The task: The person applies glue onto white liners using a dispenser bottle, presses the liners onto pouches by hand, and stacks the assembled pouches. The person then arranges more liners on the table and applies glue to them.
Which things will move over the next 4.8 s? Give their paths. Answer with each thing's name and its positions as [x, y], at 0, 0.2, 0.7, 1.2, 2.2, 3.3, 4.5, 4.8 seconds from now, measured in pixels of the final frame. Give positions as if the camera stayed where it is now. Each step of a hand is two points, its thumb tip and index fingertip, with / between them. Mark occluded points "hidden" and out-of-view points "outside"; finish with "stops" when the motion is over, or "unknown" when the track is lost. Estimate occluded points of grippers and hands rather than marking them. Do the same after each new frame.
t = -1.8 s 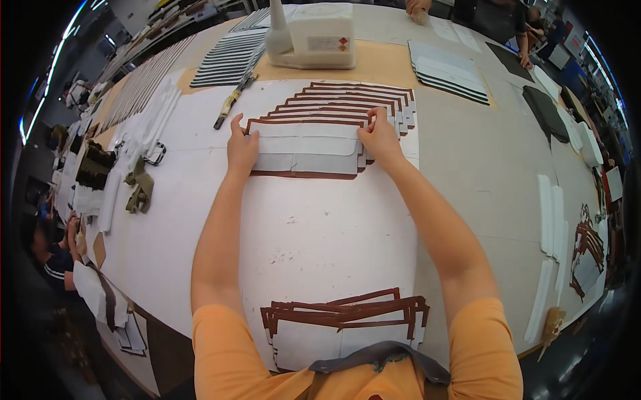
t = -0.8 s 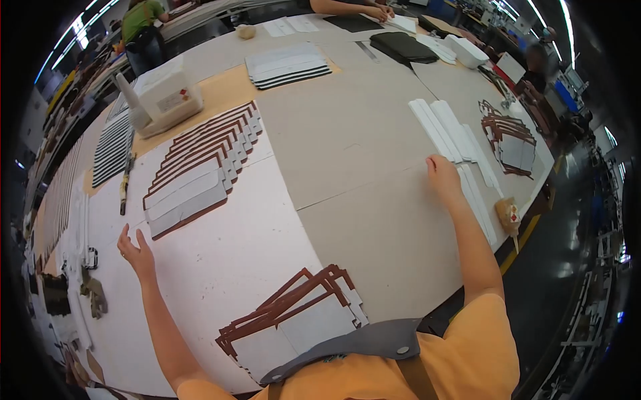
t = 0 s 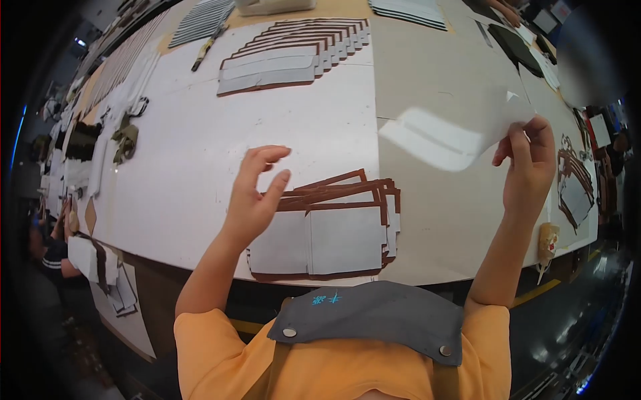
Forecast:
white slotted liner: [456, 138] [375, 134] [306, 167] [314, 232] [310, 229] [311, 228] [308, 228] [306, 232]
left hand: [284, 174]/[287, 153] [303, 215]/[303, 190] [251, 212]/[239, 195] [257, 250]/[253, 234] [258, 245]/[258, 226] [251, 245]/[256, 227] [268, 237]/[240, 207] [249, 230]/[227, 206]
right hand: [514, 127]/[515, 118] [431, 124]/[436, 116] [377, 170]/[385, 154] [380, 246]/[389, 225] [376, 244]/[372, 231] [381, 232]/[376, 211] [329, 210]/[328, 205] [329, 213]/[328, 211]

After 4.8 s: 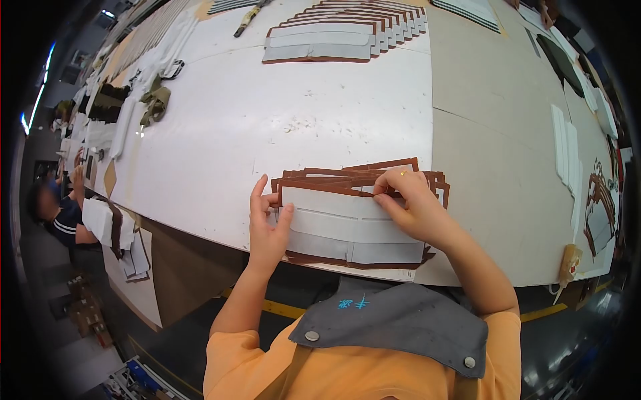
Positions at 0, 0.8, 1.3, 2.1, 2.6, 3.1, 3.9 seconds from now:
brown-edged pouch: [353, 232] [348, 174] [307, 57] [311, 45] [312, 41] [338, 50] [338, 50]
white slotted liner: [355, 217] [349, 159] [307, 41] [311, 31] [314, 28] [348, 40] [348, 40]
small stack of white liners: [560, 142] [560, 142] [560, 142] [560, 142] [560, 142] [563, 139] [537, 173]
left hand: [289, 207]/[267, 178] [272, 156]/[255, 132] [251, 59]/[240, 49] [261, 42]/[252, 32] [339, 50]/[332, 40] [341, 30]/[332, 14] [540, 186]/[526, 182]
right hand: [382, 200]/[381, 197] [430, 162]/[429, 155] [381, 55]/[383, 54] [363, 35]/[367, 24] [420, 42]/[419, 41] [557, 164]/[560, 162] [538, 204]/[530, 200]

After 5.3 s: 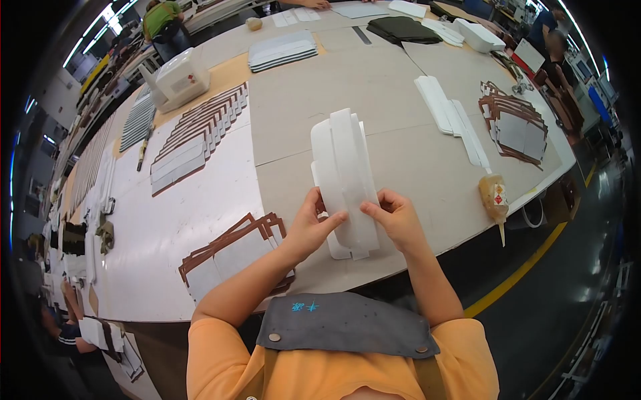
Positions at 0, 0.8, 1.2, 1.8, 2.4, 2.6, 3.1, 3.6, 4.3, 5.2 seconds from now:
small stack of white liners: [346, 180] [339, 189] [299, 173] [275, 183] stops
white slotted liner: hidden [373, 204] [373, 194] [386, 200] [379, 203] [348, 172] [373, 201] [373, 201] [367, 202] [364, 202]
white slotted liner: hidden hidden [389, 204] [400, 201] [400, 227] [411, 214] [409, 195] [399, 194] [403, 198] [403, 198]
left hand: [343, 213]/[334, 188] [342, 213]/[337, 188] [291, 202]/[292, 180] [271, 182]/[259, 160] [359, 209]/[350, 206] [320, 182]/[313, 181] [359, 205]/[354, 187] [356, 228]/[355, 197] [386, 231]/[390, 204] [396, 226]/[401, 202]
right hand: [365, 205]/[361, 201] [377, 205]/[377, 211] [386, 194]/[384, 198] [395, 202]/[406, 207] [393, 195]/[394, 203] [413, 188]/[422, 202] [415, 195]/[420, 177] [392, 212]/[393, 188] [442, 206]/[442, 195] [474, 146]/[474, 145]

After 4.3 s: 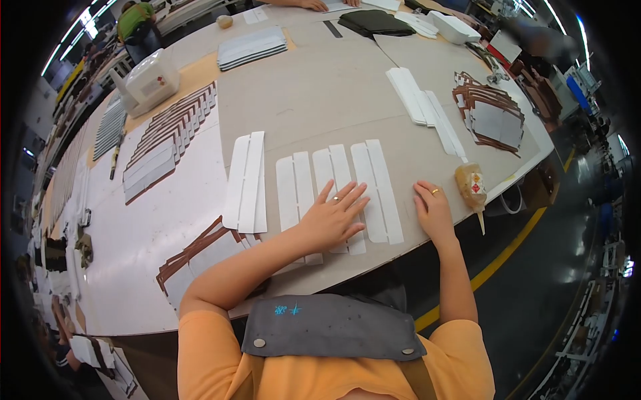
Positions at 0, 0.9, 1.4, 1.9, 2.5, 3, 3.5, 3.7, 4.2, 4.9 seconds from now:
white slotted liner: [444, 125] [440, 114] [410, 169] [407, 173] stops
glue dispenser bottle: [471, 186] [471, 186] [471, 186] [470, 185] [379, 136] [296, 124] [281, 119] [281, 120] [287, 156] [312, 134]
left hand: [360, 226]/[363, 198] [370, 221]/[375, 196] [370, 220]/[374, 198] [336, 210]/[339, 191] [282, 204]/[284, 192] [278, 207]/[277, 195] stops
right hand: [417, 198]/[416, 186] [448, 135]/[449, 135] [411, 211]/[406, 198] [462, 181]/[476, 171] [411, 136]/[400, 136] [328, 117]/[331, 126] [308, 108]/[317, 117] [307, 110]/[317, 115] [314, 152]/[328, 154] [352, 124]/[342, 132]

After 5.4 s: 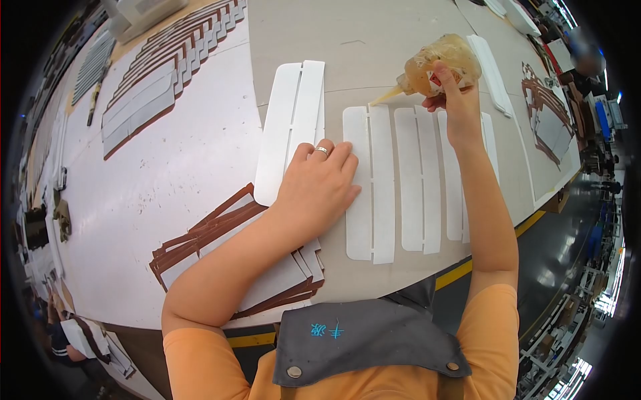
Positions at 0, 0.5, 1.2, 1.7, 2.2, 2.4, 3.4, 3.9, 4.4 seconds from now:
glue dispenser bottle: [442, 68] [444, 131] [449, 254] [485, 101] [460, 83] [464, 91] [513, 160] [486, 91] [487, 121]
left hand: [352, 186]/[344, 166] [349, 189]/[348, 160] [350, 187]/[348, 161] [349, 188]/[349, 163] [351, 188]/[350, 162] [349, 188]/[352, 162] [354, 187]/[353, 161] [401, 210]/[402, 189] [399, 209]/[402, 189]
right hand: [440, 61]/[435, 68] [439, 130]/[440, 125] [420, 297]/[452, 215] [485, 104]/[475, 92] [450, 83]/[460, 75] [459, 87]/[457, 84] [535, 174]/[502, 140] [490, 82]/[481, 83] [492, 114]/[481, 108]

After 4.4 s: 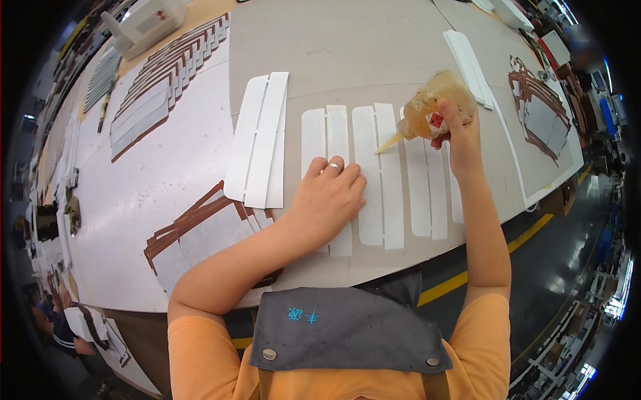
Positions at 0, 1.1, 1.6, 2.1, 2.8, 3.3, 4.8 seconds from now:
glue dispenser bottle: [439, 107] [446, 80] [446, 102] [453, 206] [489, 112] [454, 83] [495, 109]
left hand: [354, 202]/[355, 183] [351, 200]/[356, 183] [353, 201]/[358, 184] [354, 199]/[359, 183] [356, 202]/[362, 183] [357, 205]/[363, 181] [373, 193]/[372, 176]
right hand: [442, 98]/[437, 96] [450, 72]/[448, 75] [451, 94]/[446, 92] [448, 229]/[468, 169] [496, 116]/[487, 101] [448, 82]/[467, 75] [507, 108]/[494, 103]

